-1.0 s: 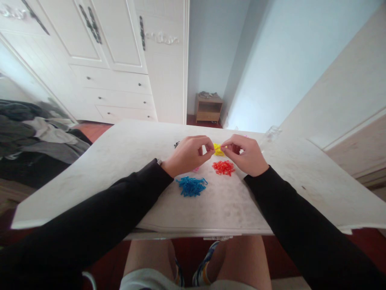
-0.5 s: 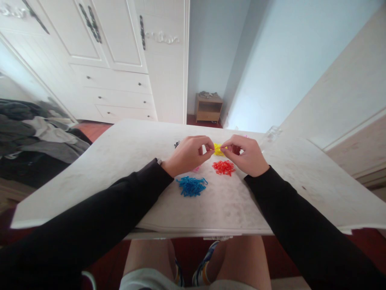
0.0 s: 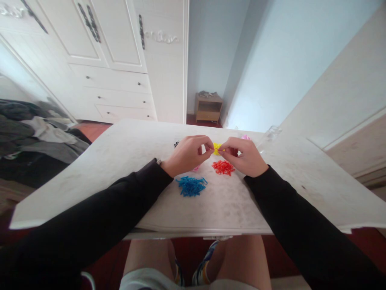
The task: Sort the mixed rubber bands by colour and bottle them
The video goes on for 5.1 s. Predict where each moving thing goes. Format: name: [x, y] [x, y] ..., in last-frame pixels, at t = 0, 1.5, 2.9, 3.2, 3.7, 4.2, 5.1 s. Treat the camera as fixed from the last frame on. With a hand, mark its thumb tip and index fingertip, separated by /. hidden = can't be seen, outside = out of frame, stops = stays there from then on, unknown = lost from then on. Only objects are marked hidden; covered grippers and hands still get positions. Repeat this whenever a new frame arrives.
clear plastic bottle: [270, 135] [248, 138] [222, 144] [208, 136] [210, 147] stops
red rubber band: [217, 150] [216, 142] hidden hidden hidden hidden hidden
bunch of red rubber bands: hidden hidden hidden [224, 163] [224, 162] [227, 149] [221, 152]
left hand: [210, 151]/[212, 152] [213, 144]/[214, 146] [220, 156]/[216, 143] [208, 146]/[207, 134] [208, 152]/[211, 142] [207, 154]/[212, 145] [210, 156]/[214, 147]
right hand: [220, 151]/[220, 155] [237, 142]/[237, 130] [222, 156]/[226, 139] [226, 167]/[223, 161] [225, 163]/[224, 161] [228, 151]/[230, 150] [224, 155]/[226, 155]

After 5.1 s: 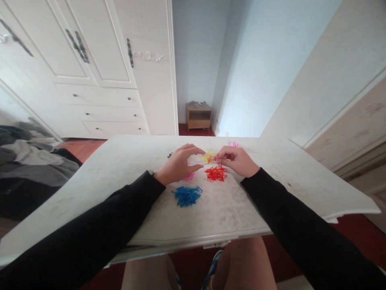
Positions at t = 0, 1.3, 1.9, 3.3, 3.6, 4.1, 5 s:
clear plastic bottle: [202, 158] [202, 158] [194, 141] [203, 157] stops
bunch of red rubber bands: hidden hidden hidden [225, 162] [221, 161] [214, 157] [214, 159]
left hand: [202, 165]/[205, 156] [205, 164]/[205, 154] [196, 148]/[191, 133] [198, 162]/[199, 144] [200, 165]/[203, 146] [203, 165]/[201, 145] [204, 166]/[202, 145]
right hand: [214, 162]/[217, 162] [216, 156]/[220, 154] [219, 165]/[222, 166] [221, 166]/[225, 162] [217, 165]/[224, 161] [217, 158]/[216, 160] [219, 155]/[220, 156]

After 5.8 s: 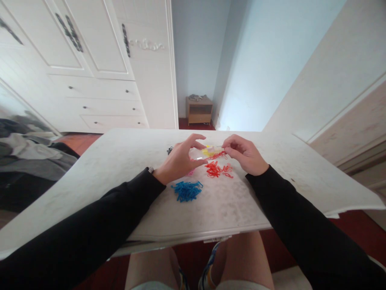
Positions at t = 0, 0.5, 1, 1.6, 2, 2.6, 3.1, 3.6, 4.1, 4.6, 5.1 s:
clear plastic bottle: [206, 151] [204, 142] [201, 141] [202, 146] [203, 151] [203, 153] [204, 152] [204, 151] [203, 147] [196, 137] [200, 141]
bunch of red rubber bands: [218, 155] [213, 139] hidden hidden hidden hidden hidden hidden hidden hidden hidden
bunch of red rubber bands: hidden hidden hidden [217, 164] [223, 152] [219, 155] [216, 152] [215, 151] [209, 148] hidden hidden
left hand: [206, 162]/[205, 140] [204, 151]/[199, 133] [204, 150]/[197, 130] [201, 153]/[198, 135] [195, 156]/[198, 139] [198, 160]/[202, 142] [200, 161]/[202, 142] [201, 160]/[201, 141] [204, 154]/[200, 136] [200, 145]/[189, 126] [203, 150]/[195, 130]
right hand: [222, 149]/[224, 150] [226, 147]/[228, 149] [216, 175]/[210, 165] [217, 166]/[216, 165] [218, 157]/[223, 153] [215, 160]/[221, 156] [215, 155]/[219, 154] [218, 153]/[219, 153] [226, 145]/[225, 146] [219, 163]/[219, 165] [220, 167]/[218, 167]

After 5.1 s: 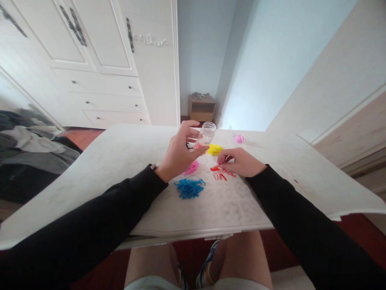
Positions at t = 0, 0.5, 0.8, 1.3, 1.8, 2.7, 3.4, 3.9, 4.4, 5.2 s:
clear plastic bottle: [204, 139] [205, 139] [205, 139] [204, 140] [205, 146] [206, 150] [202, 137] [204, 145] [205, 149] [203, 139]
bunch of red rubber bands: [220, 165] [216, 167] [214, 167] [220, 156] [226, 142] [218, 150] hidden hidden hidden hidden
red rubber band: hidden hidden hidden hidden [215, 167] [215, 167] [215, 167] [217, 157] [218, 151] hidden
left hand: [207, 148]/[200, 127] [207, 149]/[201, 128] [207, 149]/[201, 128] [205, 149]/[199, 128] [200, 153]/[201, 136] [203, 157]/[204, 138] [204, 144]/[197, 126] [202, 151]/[201, 131] [201, 156]/[203, 136] [204, 148]/[199, 129]
right hand: [223, 166]/[221, 166] [218, 165]/[218, 164] [219, 169]/[217, 168] [221, 159]/[222, 156] [224, 144]/[230, 144] [225, 146]/[226, 148] [218, 163]/[219, 165] [218, 158]/[222, 161] [221, 149]/[223, 150] [222, 173]/[219, 175]

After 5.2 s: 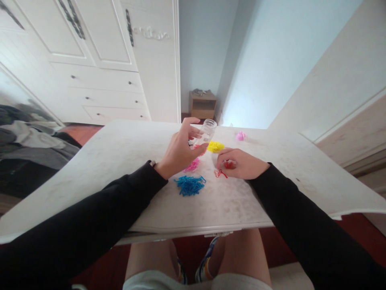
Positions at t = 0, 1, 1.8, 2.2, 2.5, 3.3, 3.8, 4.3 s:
clear plastic bottle: [204, 135] [206, 137] [207, 138] [206, 138] [207, 138] [207, 139] [206, 143] [208, 149]
small bunch of red rubber bands: [220, 173] [218, 173] [223, 173] [224, 174] [219, 172] [214, 175] [228, 139] [219, 149]
left hand: [205, 145]/[200, 125] [205, 147]/[202, 127] [206, 148]/[203, 127] [205, 148]/[204, 127] [206, 148]/[204, 127] [205, 148]/[204, 128] [202, 149]/[206, 139] [205, 155]/[210, 144]
right hand: [223, 170]/[220, 172] [219, 172]/[218, 176] [230, 172]/[224, 175] [225, 173]/[224, 177] [228, 170]/[225, 172] [216, 173]/[216, 176] [229, 140]/[230, 142] [222, 148]/[226, 149]

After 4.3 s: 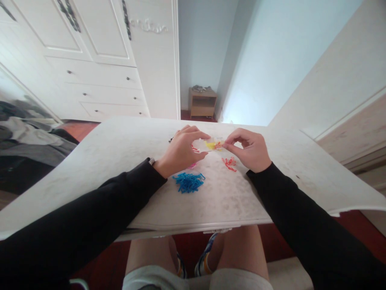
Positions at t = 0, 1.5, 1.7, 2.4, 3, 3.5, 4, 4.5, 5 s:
clear plastic bottle: [207, 146] [208, 134] [208, 134] [209, 136] [206, 139] [207, 146] [203, 129] [206, 131] [207, 132]
small bunch of red rubber bands: hidden [226, 161] [220, 160] [220, 160] [229, 137] [220, 146] hidden hidden hidden
left hand: [204, 152]/[209, 141] [208, 144]/[206, 132] [208, 145]/[207, 132] [208, 146]/[207, 133] [203, 146]/[207, 134] [205, 152]/[211, 141] [204, 134]/[203, 125] [206, 140]/[205, 128] [207, 141]/[205, 129]
right hand: [221, 144]/[225, 146] [228, 155]/[225, 154] [226, 157]/[222, 155] [226, 161]/[219, 163] [229, 139]/[228, 141] [222, 145]/[225, 146] [232, 134]/[234, 142] [234, 158]/[234, 158] [235, 161]/[234, 162]

